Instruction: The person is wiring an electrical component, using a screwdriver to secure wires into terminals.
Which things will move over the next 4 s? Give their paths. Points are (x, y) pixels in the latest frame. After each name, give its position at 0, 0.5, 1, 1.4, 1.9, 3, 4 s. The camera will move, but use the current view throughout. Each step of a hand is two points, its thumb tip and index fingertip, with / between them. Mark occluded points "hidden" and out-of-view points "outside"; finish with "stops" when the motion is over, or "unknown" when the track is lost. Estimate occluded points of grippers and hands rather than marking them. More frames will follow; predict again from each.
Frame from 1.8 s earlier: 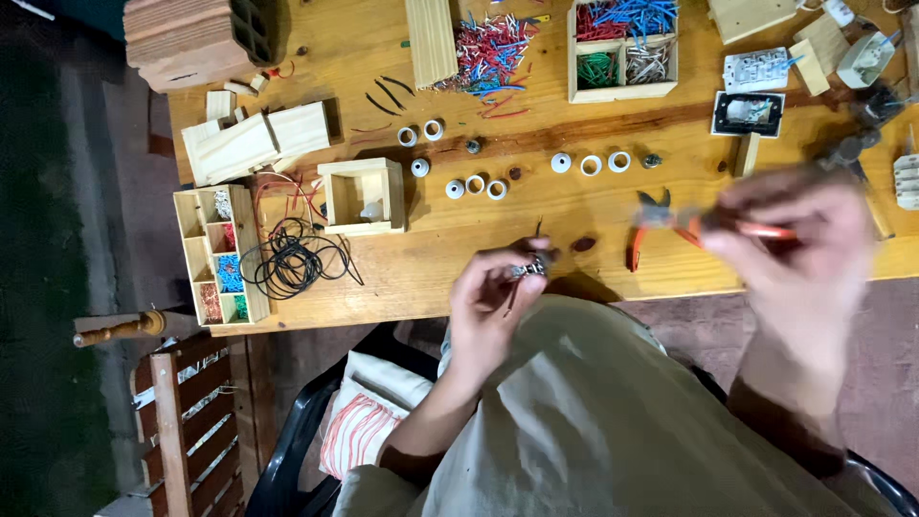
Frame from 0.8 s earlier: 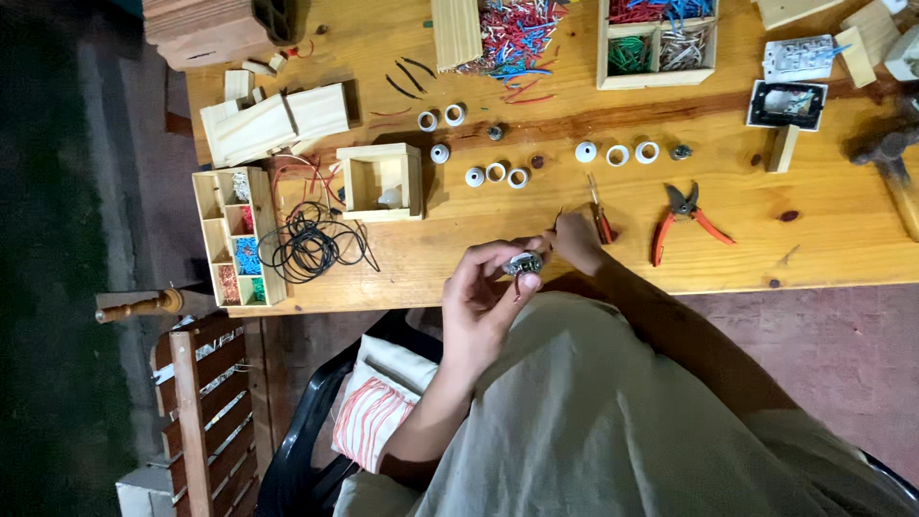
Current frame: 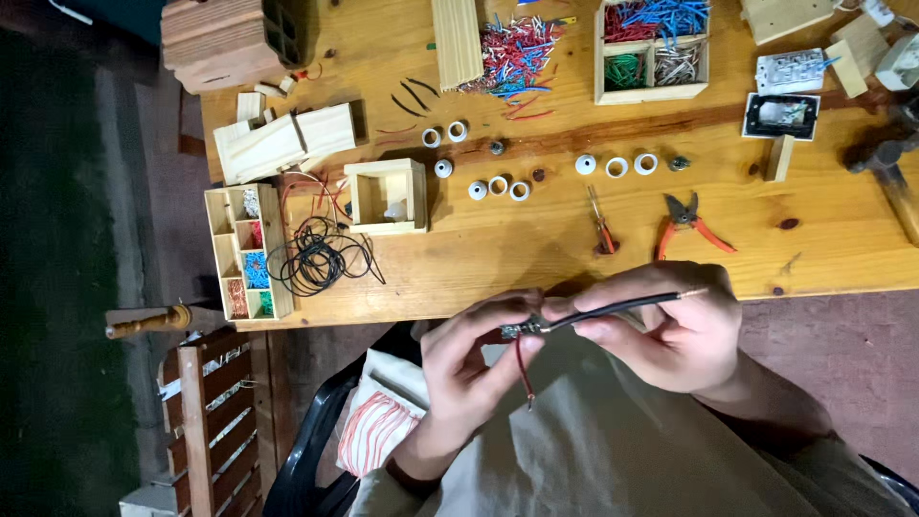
small metal lamp socket with red wire: (521, 329) (526, 329) (536, 321) (541, 322) (552, 318) (558, 319) (563, 323)
short black wire: (617, 306) (618, 297) (617, 293) (621, 299) (618, 305) (602, 316) (607, 295)
left hand: (537, 339)/(526, 313) (548, 346)/(533, 312) (556, 337)/(540, 304) (562, 338)/(545, 303) (573, 334)/(555, 294) (572, 338)/(564, 300) (575, 355)/(575, 303)

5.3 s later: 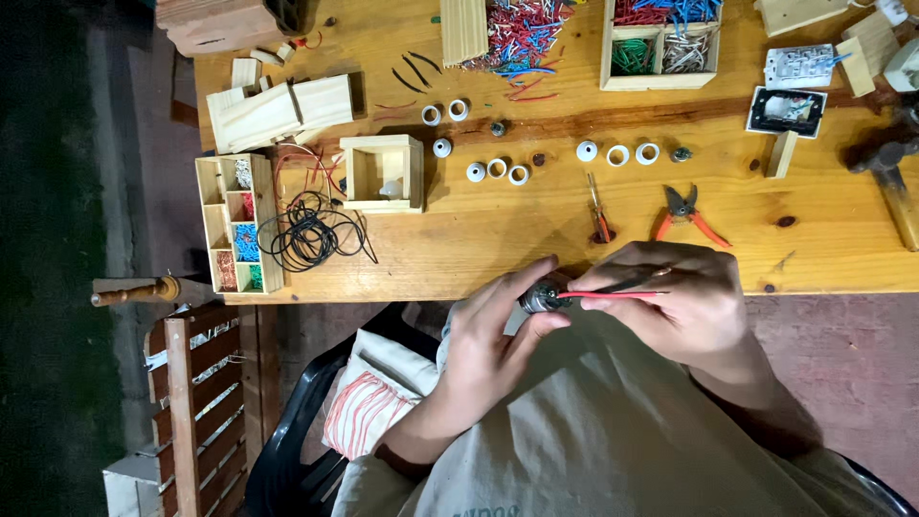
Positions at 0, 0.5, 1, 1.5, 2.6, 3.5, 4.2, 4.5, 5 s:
orange-handled screwdriver: (599, 211) (599, 211) (599, 211) (599, 211) (599, 211) hidden (612, 271) (635, 258) (691, 268)
small metal lamp socket with red wire: (544, 297) (543, 293) (533, 286) (542, 276) (543, 272) (486, 269) (496, 256) (527, 242) (576, 249)
short black wire: (620, 284) (598, 278) (584, 253) (627, 244) (569, 243) (445, 247) (462, 228) (509, 204) (565, 199)
left hand: (566, 318)/(553, 265) (562, 316)/(541, 255) (539, 302)/(499, 284) (556, 300)/(548, 251) (559, 277)/(566, 266) (470, 271)/(481, 264) (481, 251)/(493, 248) (514, 234)/(522, 233) (568, 240)/(573, 244)
right hand: (586, 288)/(576, 285) (568, 288)/(565, 283) (549, 274)/(560, 279) (575, 262)/(571, 259) (558, 260)/(560, 257) (617, 200)/(609, 191) (609, 266)/(639, 277) (639, 256)/(635, 247) (688, 280)/(732, 254)

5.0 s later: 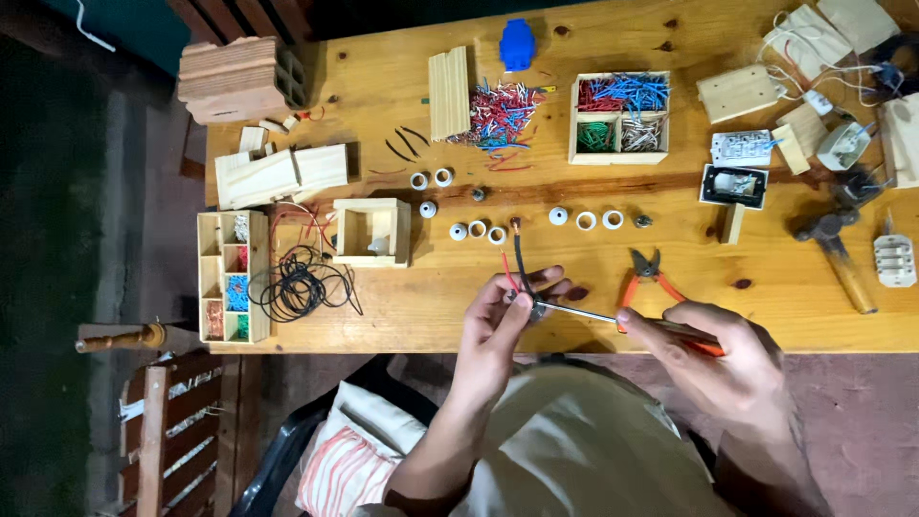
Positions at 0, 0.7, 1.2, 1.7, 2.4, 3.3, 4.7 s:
orange-handled screwdriver: (632, 325) (641, 318) (588, 323) (581, 315) (577, 316) (567, 327) (603, 334)
small metal lamp socket with red wire: (530, 306) (530, 300) (489, 293) (491, 290) (486, 290) (483, 294) (486, 305)
short black wire: (520, 261) (517, 265) (471, 250) (487, 246) (479, 243) (473, 245) (502, 279)
left hand: (523, 297)/(528, 301) (525, 297)/(532, 293) (482, 284)/(494, 285) (489, 280)/(490, 286) (481, 278)/(489, 279) (480, 278)/(478, 286) (496, 315)/(500, 293)
right hand: (630, 336)/(662, 313) (661, 354)/(656, 310) (593, 328)/(591, 306) (592, 327)/(575, 309) (582, 311)/(601, 332) (566, 341)/(573, 310) (641, 371)/(670, 326)

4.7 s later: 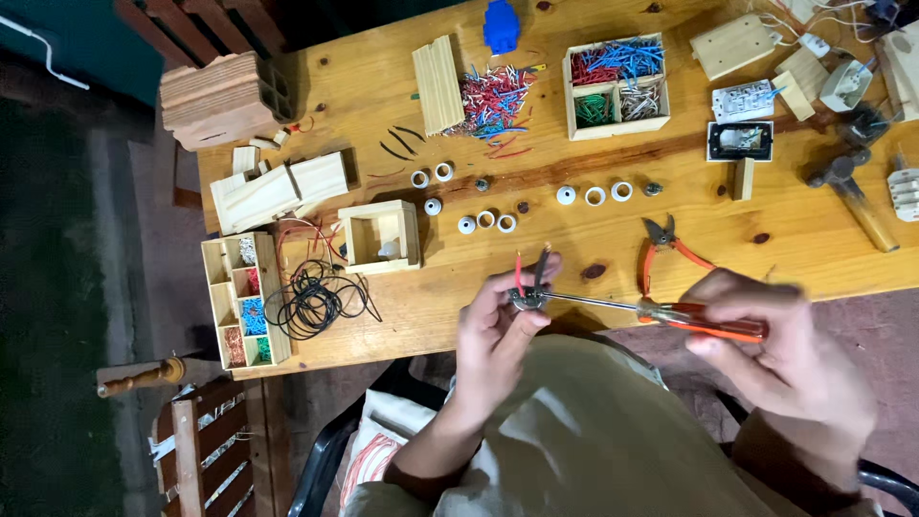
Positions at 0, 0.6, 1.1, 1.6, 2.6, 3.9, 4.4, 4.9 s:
orange-handled screwdriver: (653, 312) (665, 312) (652, 316) (658, 320) (660, 306) (634, 385) (636, 353) (653, 350)
small metal lamp socket with red wire: (528, 299) (536, 319) (526, 317) (533, 321) (554, 310) (516, 352) (516, 338) (526, 334)
short black wire: (541, 270) (548, 289) (555, 287) (555, 303) (597, 282) (476, 315) (527, 316) (539, 324)
left hand: (542, 308)/(540, 285) (549, 340)/(551, 298) (539, 335)/(521, 275) (553, 335)/(530, 286) (560, 327)/(567, 285) (507, 361)/(530, 349) (529, 349)/(527, 332) (540, 346)/(539, 318)
right hand: (697, 344)/(725, 295) (712, 341)/(708, 319) (702, 338)/(696, 327) (692, 340)/(691, 308) (669, 327)/(672, 290) (637, 397)/(631, 387) (645, 367)/(634, 337) (658, 352)/(658, 347)

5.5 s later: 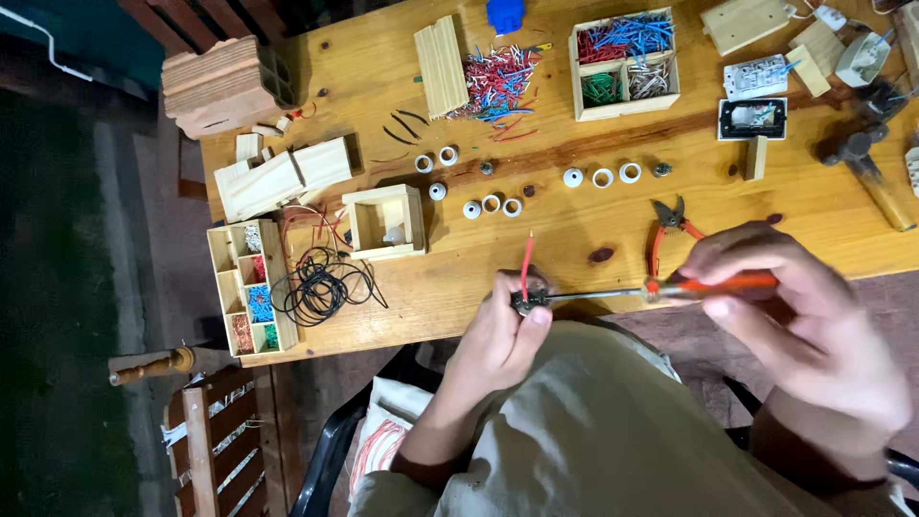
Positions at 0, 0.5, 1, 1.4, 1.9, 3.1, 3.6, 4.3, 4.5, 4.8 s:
orange-handled screwdriver: (661, 290) (649, 300) (645, 348) (632, 350) (629, 296) (658, 297) (615, 222) (645, 262) stops
small metal lamp socket with red wire: (528, 300) (523, 300) (512, 316) (506, 321) (499, 323) (517, 309) (534, 273) (577, 297) (597, 295) (621, 294)
short black wire: (540, 296) (537, 291) (482, 314) (466, 317) hidden (531, 290) (558, 238) (586, 252) (614, 246) (638, 240)
left hand: (541, 309)/(535, 294) (535, 308)/(532, 289) (525, 323)/(529, 307) (514, 336)/(519, 317) (516, 327)/(503, 304) (536, 314)/(520, 297) (551, 281)/(534, 262) (586, 300)/(591, 293) (604, 299)/(608, 300) (614, 293)/(636, 294)
right hand: (708, 315)/(700, 294) (694, 333)/(708, 284) (684, 393)/(716, 382) (669, 412)/(635, 359) (637, 316)/(631, 281) (643, 307)/(653, 275) (606, 224)/(605, 215) (586, 273)/(577, 256) (607, 259)/(599, 255) (620, 257)/(615, 255)

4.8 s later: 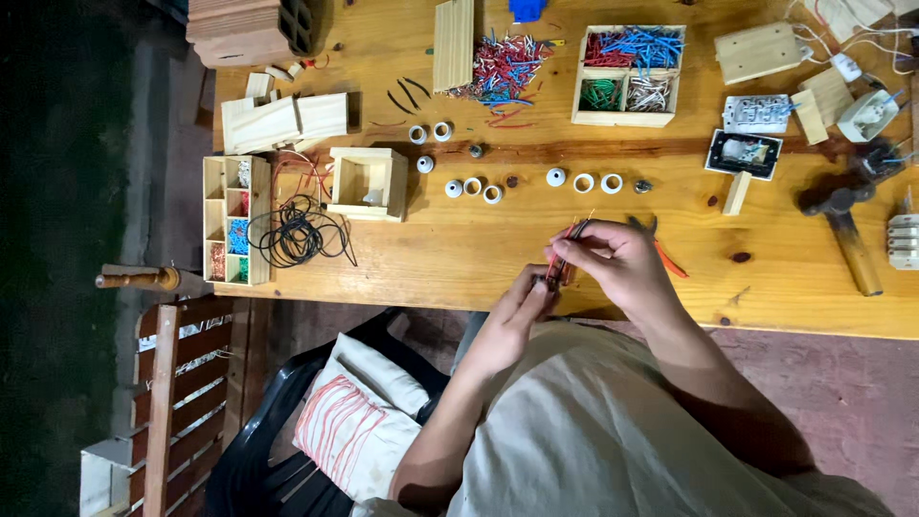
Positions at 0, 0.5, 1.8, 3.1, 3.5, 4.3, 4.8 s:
orange-handled screwdriver: (570, 270) (570, 270) (570, 270) (570, 270) (567, 251) (477, 280) (485, 281)
small metal lamp socket with red wire: (547, 286) (546, 296) (504, 321) (492, 318) (468, 272) (417, 239) (416, 240)
short black wire: (573, 237) (585, 256) (575, 316) (559, 310) (479, 230) (386, 219) hidden
left hand: (540, 283)/(561, 289) (551, 304)/(546, 285) (534, 331)/(513, 305) (516, 338)/(496, 306) (458, 285)/(478, 244) (431, 255)/(405, 224) (435, 253)/(411, 226)
right hand: (552, 250)/(548, 247) (557, 277)/(556, 263) (532, 322)/(527, 314) (506, 318)/(506, 312) (550, 246)/(586, 271) (491, 290)/(491, 277) (499, 284)/(504, 300)

